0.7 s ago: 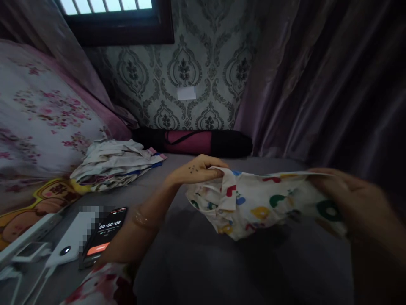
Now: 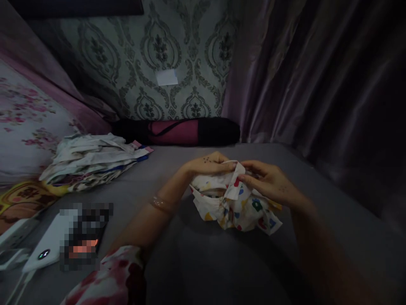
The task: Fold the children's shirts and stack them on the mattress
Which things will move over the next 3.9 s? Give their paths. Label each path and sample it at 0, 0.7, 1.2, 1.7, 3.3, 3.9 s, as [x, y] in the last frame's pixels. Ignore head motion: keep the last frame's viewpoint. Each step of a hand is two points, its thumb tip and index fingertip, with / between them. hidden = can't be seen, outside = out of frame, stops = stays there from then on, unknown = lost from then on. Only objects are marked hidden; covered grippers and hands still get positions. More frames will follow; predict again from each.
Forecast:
white child's shirt with colorful letter print: [233, 202] [251, 198] [250, 199] [223, 162] [214, 142] [217, 161]
left hand: [240, 169]/[231, 179] [232, 171]/[232, 172] [228, 158]/[227, 158] [188, 114]/[185, 120] [176, 93]/[177, 100] [181, 98]/[182, 102]
right hand: [240, 175]/[234, 167] [283, 167]/[281, 168] [279, 174]/[275, 174] [262, 112]/[261, 114] [249, 94]/[247, 103] [246, 104]/[248, 107]

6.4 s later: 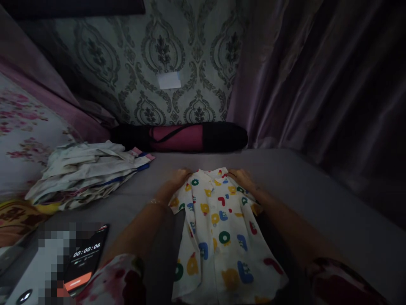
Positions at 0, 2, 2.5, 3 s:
right hand: [227, 174]/[226, 176] [248, 178]/[243, 181] unknown

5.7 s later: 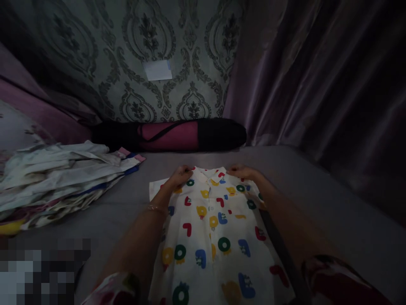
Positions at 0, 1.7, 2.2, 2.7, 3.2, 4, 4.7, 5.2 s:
white child's shirt with colorful letter print: [214, 225] [210, 221] [213, 231] [211, 231] [213, 233] [210, 225] [212, 239] [212, 239]
left hand: [192, 173]/[192, 173] [150, 187]/[146, 188] [154, 247]/[144, 274] [149, 257]/[145, 264] [149, 268]/[152, 261] [152, 197]/[154, 196] [230, 262]/[219, 228] [232, 288]/[215, 245]
right hand: [226, 173]/[229, 177] [269, 181]/[271, 179] [267, 245]/[278, 264] [269, 255]/[271, 258] [272, 255]/[270, 259] [215, 255]/[212, 225] [238, 221]/[236, 203] [256, 291]/[242, 257]

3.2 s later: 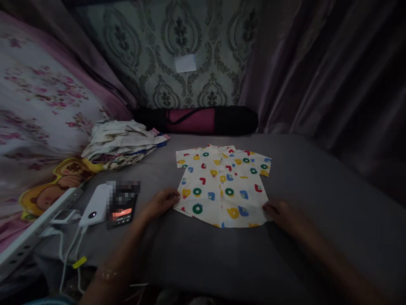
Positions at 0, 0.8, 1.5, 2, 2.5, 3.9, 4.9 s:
left hand: [179, 196]/[179, 197] [178, 162]/[179, 162] [233, 201]/[227, 184] [233, 214]/[223, 194] [215, 234]/[223, 222] [192, 202]/[188, 186] [190, 204]/[188, 184]
right hand: [265, 202]/[264, 208] [223, 197]/[221, 182] [242, 181]/[242, 171] [250, 220]/[242, 203] [242, 245]/[230, 243] [209, 146]/[205, 146] [228, 146]/[227, 143]

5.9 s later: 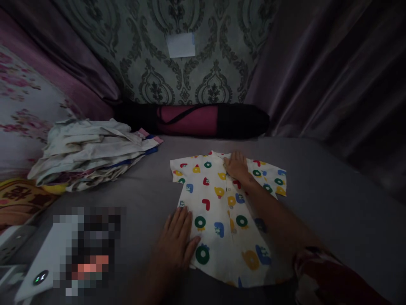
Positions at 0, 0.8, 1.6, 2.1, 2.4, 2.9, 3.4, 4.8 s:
left hand: [194, 238]/[192, 212] [199, 245]/[196, 217] [185, 240]/[184, 219] [171, 229]/[174, 217] [172, 230]/[174, 217] [221, 224]/[214, 200] [231, 242]/[221, 214] [195, 187]/[194, 189]
right hand: [227, 158]/[234, 152] [207, 163]/[209, 154] [206, 196]/[205, 180] [192, 260]/[186, 230] outside/[169, 285] [244, 184]/[243, 174] [243, 241]/[239, 215] [268, 193]/[262, 195]

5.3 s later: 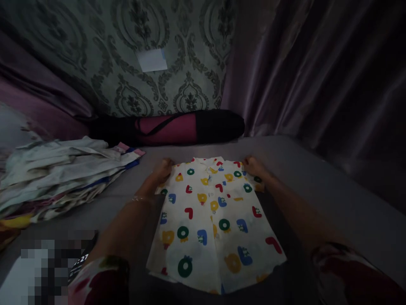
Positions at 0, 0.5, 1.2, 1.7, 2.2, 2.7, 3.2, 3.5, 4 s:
right hand: [244, 160]/[244, 164] [243, 162]/[247, 163] [221, 170]/[225, 162] [220, 170]/[223, 162] [218, 170]/[221, 164] [226, 182]/[231, 170] [234, 207]/[232, 190] [241, 251]/[231, 222] [236, 283]/[221, 253]

